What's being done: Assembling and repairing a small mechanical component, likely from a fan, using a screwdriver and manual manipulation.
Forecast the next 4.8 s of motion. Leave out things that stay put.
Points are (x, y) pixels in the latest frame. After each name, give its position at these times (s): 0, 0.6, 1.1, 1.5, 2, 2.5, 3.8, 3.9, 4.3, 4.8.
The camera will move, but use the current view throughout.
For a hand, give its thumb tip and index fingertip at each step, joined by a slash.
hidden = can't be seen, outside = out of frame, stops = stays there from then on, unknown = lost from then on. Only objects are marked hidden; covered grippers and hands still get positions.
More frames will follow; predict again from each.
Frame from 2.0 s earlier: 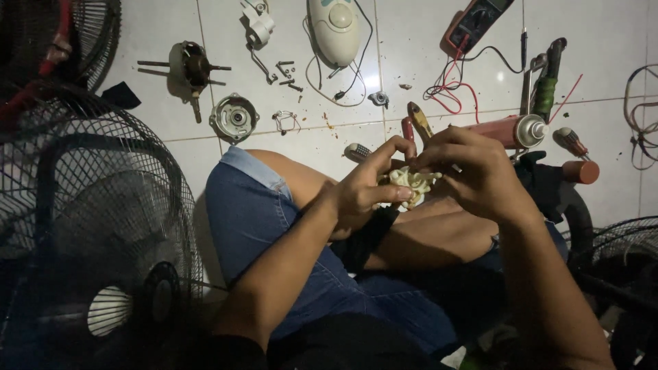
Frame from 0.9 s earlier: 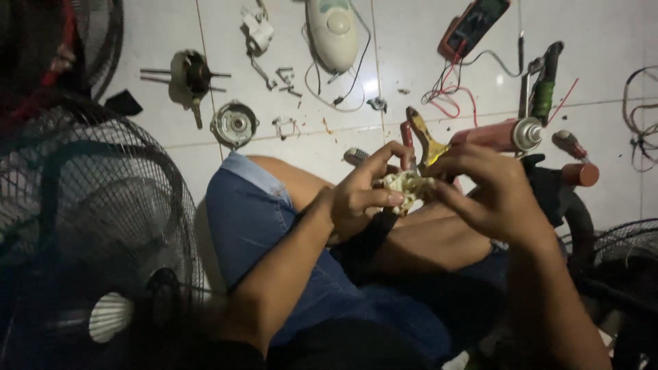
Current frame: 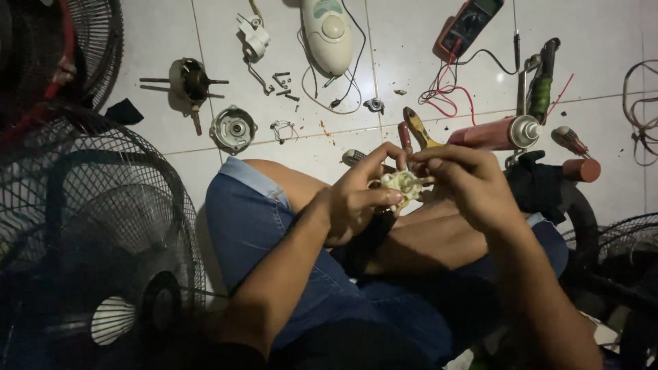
cream plastic fan gearbox: (402, 188) (398, 190) (393, 185) (397, 192) (394, 194) (393, 194) (394, 196) (393, 194) (390, 204) (389, 211)
left hand: (399, 195)/(405, 168) (414, 199)/(408, 181) (399, 179)/(402, 163) (398, 192)/(404, 164) (390, 194)/(398, 164) (388, 194)/(398, 163) (395, 194)/(403, 169) (396, 191)/(402, 168) (406, 202)/(397, 190) (406, 204)/(388, 201)
right hand: (425, 166)/(409, 159) (426, 162)/(397, 147) (412, 181)/(407, 157) (415, 190)/(413, 176) (419, 189)/(409, 180) (418, 189)/(408, 180) (417, 197)/(413, 186) (416, 197)/(412, 184) (424, 159)/(394, 152) (399, 166)/(379, 155)

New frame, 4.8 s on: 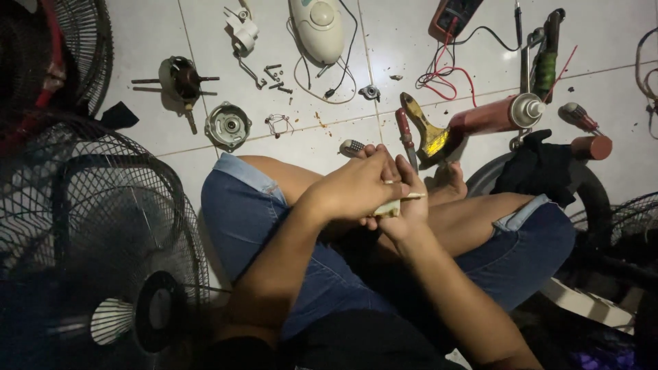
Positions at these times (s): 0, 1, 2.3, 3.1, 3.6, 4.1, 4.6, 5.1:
left hand: (405, 196)/(387, 193) (386, 188)/(385, 176) (383, 221)/(397, 186) (383, 212)/(402, 189) (384, 209)/(406, 191) (380, 215)/(409, 190) (377, 209)/(408, 189) (379, 222)/(414, 203)
right hand: (400, 155)/(379, 145) (400, 159)/(375, 161) (440, 219)/(459, 209) (432, 212)/(452, 207) (434, 213)/(453, 209) (436, 221)/(459, 214) (465, 210)/(486, 198) (429, 219)/(431, 201)

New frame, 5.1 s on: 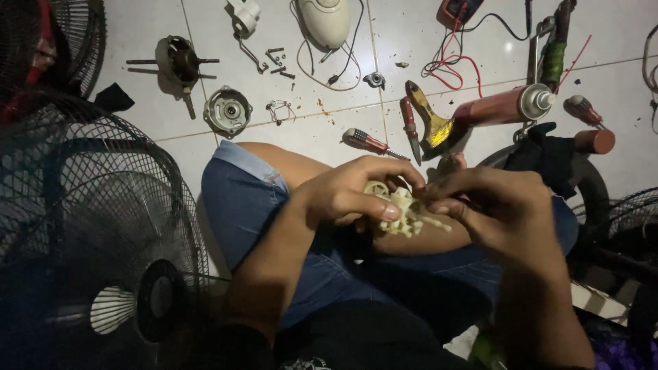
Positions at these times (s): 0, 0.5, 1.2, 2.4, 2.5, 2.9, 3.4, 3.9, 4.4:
cream plastic fan gearbox: (397, 208) (400, 210) (397, 208) (463, 286) (442, 274) (332, 138) (319, 122) (324, 128) (321, 120)
left hand: (385, 216)/(421, 196) (385, 211)/(425, 199) (375, 213)/(419, 196) (485, 312)/(480, 264) (450, 301)/(479, 260) (317, 126)/(332, 112) (306, 109)/(316, 100) (310, 108)/(324, 104) (308, 101)/(321, 97)
right hand: (436, 212)/(438, 195) (418, 214)/(418, 206) (443, 202)/(438, 193) (437, 198)/(407, 188) (435, 200)/(409, 197) (407, 176)/(411, 182) (395, 101)/(390, 94) (394, 96)/(390, 90) (434, 137)/(430, 128)

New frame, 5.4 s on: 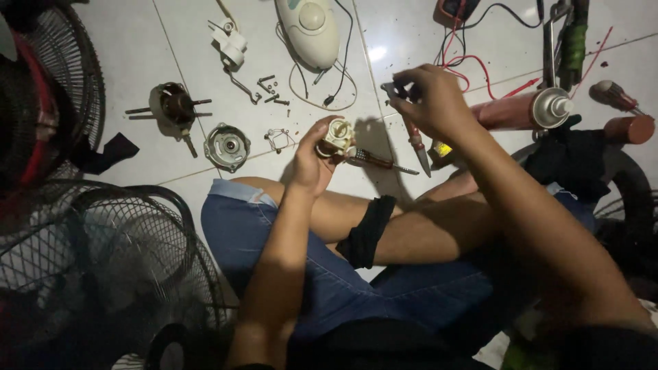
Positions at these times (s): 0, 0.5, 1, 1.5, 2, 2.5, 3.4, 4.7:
cream plastic fan gearbox: (336, 138) (355, 139) (356, 140) (359, 141) (356, 141) (357, 145) (360, 149) (365, 146)
small gray gearbox cover: (395, 90) (377, 127) (362, 132) (362, 132) (360, 131) (359, 136) (364, 139) (368, 136)
left hand: (322, 126)/(338, 116) (345, 132)/(355, 118) (351, 137)/(363, 118) (354, 135)/(364, 119) (353, 136)/(361, 121) (341, 124)/(363, 120) (351, 132)/(366, 124) (352, 132)/(368, 126)
right hand: (396, 103)/(396, 83) (374, 144)/(381, 114) (358, 145)/(370, 122) (365, 153)/(370, 119) (364, 152)/(371, 140) (377, 137)/(377, 132) (387, 143)/(379, 126) (389, 131)/(380, 123)

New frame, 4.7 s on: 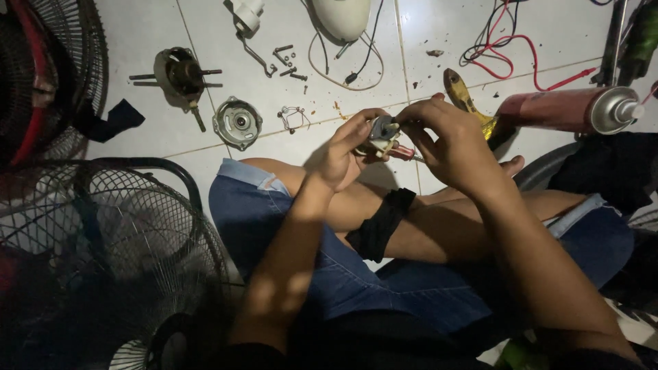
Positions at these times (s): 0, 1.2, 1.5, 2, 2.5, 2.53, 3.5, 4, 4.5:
small gray gearbox cover: (383, 127) (380, 134) (380, 134) (378, 135) (376, 136) (376, 136) (370, 126) (379, 124) (380, 124)
red and black screwdriver: (401, 152) (401, 152) (401, 152) (401, 152) (401, 152) (401, 152) (411, 137) (428, 194) (401, 187)
left hand: (365, 123)/(384, 115) (372, 137)/(384, 121) (370, 136)/(383, 121) (368, 140)/(381, 121) (366, 143)/(381, 124) (365, 143)/(380, 123) (350, 127)/(368, 110) (361, 132)/(374, 109) (362, 133)/(376, 111)
right hand: (408, 125)/(398, 117) (404, 140)/(398, 128) (404, 144)/(400, 129) (402, 141)/(398, 132) (399, 142)/(400, 131) (401, 138)/(404, 130) (406, 125)/(407, 132) (424, 163)/(454, 130) (407, 150)/(430, 123)

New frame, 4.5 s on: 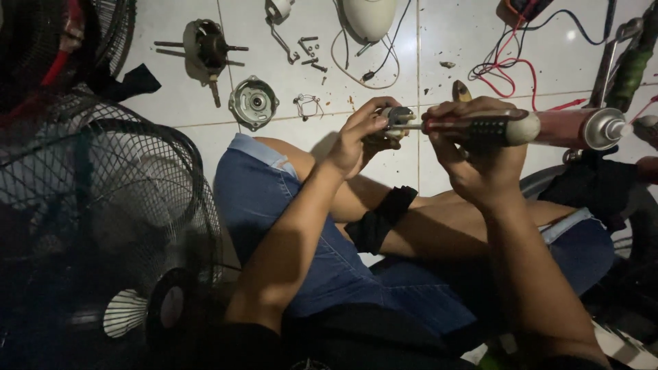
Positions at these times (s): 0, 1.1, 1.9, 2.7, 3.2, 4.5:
cream plastic fan gearbox: (394, 125) (394, 124) (397, 123) (383, 115) (379, 112) (399, 133)
small gray gearbox cover: (400, 116) (400, 114) (402, 113) (388, 104) (383, 101) (401, 125)
red and black screwdriver: (469, 127) (472, 129) (473, 127) (549, 104) (449, 115) (423, 137)
left hand: (382, 121)/(398, 104) (387, 119)/(398, 102) (389, 120)/(400, 103) (377, 111)/(389, 94) (372, 102)/(385, 87) (392, 137)/(419, 103)
right hand: (430, 138)/(460, 111) (436, 141)/(483, 113) (464, 130)/(484, 104) (552, 129)/(537, 110) (445, 119)/(438, 120) (417, 134)/(409, 137)

